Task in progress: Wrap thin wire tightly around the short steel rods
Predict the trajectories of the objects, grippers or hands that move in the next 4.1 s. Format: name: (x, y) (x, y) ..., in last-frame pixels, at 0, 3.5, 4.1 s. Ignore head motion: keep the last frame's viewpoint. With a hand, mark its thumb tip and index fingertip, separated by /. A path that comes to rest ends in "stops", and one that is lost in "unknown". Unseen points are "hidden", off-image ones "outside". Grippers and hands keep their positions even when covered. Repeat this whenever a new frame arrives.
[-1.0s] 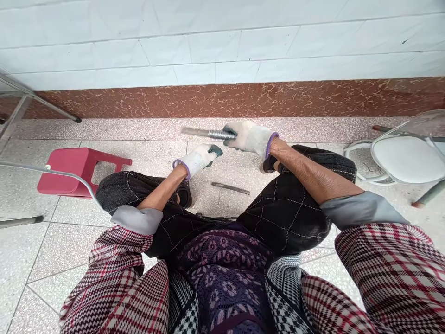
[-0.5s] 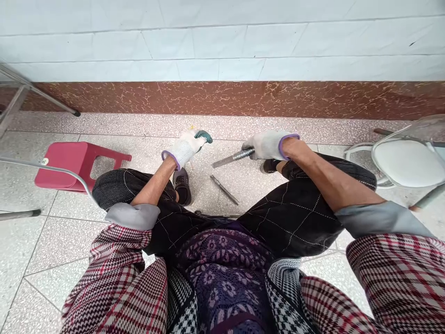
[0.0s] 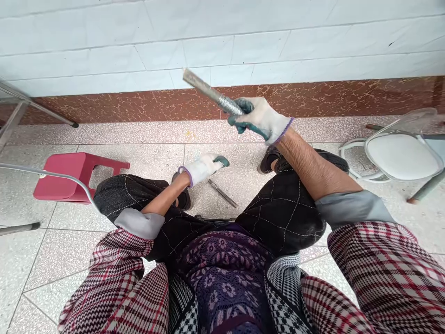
short steel rod with shiny wire coil: (214, 95) (213, 137) (212, 88)
dark short steel rod: (222, 193) (197, 195) (199, 189)
left hand: (224, 163)/(221, 161) (197, 134)/(198, 133) (213, 125)/(221, 126)
right hand: (228, 121)/(224, 115) (230, 139)/(226, 136) (225, 112)/(225, 106)

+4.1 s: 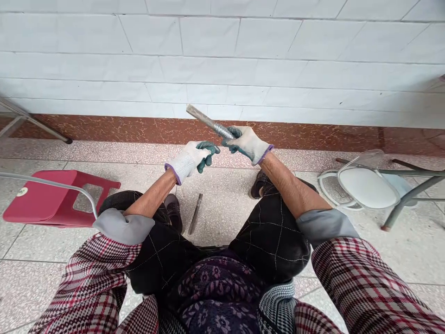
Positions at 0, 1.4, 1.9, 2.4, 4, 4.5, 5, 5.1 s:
short steel rod with shiny wire coil: (211, 123) (213, 140) (216, 130) (221, 114) (214, 158) (212, 155) (210, 151) (210, 150)
left hand: (212, 153)/(218, 154) (215, 167)/(216, 169) (210, 164)/(209, 162) (205, 148)/(213, 150) unknown
right hand: (222, 143)/(222, 138) (229, 150)/(225, 144) unknown

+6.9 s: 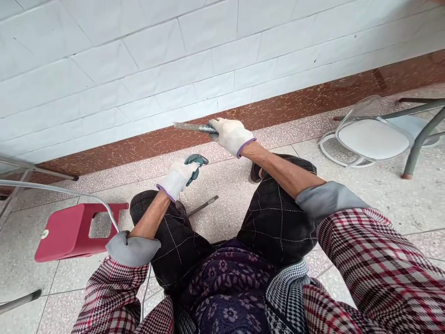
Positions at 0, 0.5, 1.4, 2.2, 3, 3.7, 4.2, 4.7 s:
short steel rod with shiny wire coil: (198, 128) (194, 178) (188, 131) (206, 161) (189, 146) (208, 158) (203, 136) (196, 109)
dark short steel rod: (202, 206) (191, 198) (199, 205) (194, 195) (195, 207) (187, 199) (198, 203) (200, 199)
left hand: (198, 163)/(203, 166) (191, 165)/(194, 167) (191, 159)/(197, 157) (184, 156)/(190, 154) (191, 166)/(195, 164) (182, 156)/(185, 156) (190, 159)/(192, 160) (192, 159)/(196, 160)
right hand: (213, 137)/(211, 130) (202, 158)/(207, 159) (198, 140)/(200, 134) (221, 155)/(216, 155) (203, 144)/(200, 140) (225, 158)/(221, 156) unknown

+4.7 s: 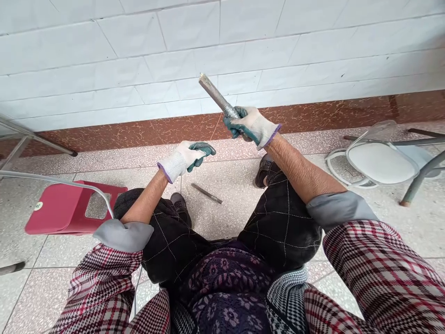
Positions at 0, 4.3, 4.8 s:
short steel rod with shiny wire coil: (220, 100) (212, 134) (227, 158)
right hand: (224, 126)/(223, 123) (226, 139)/(224, 134) (244, 159)/(241, 157)

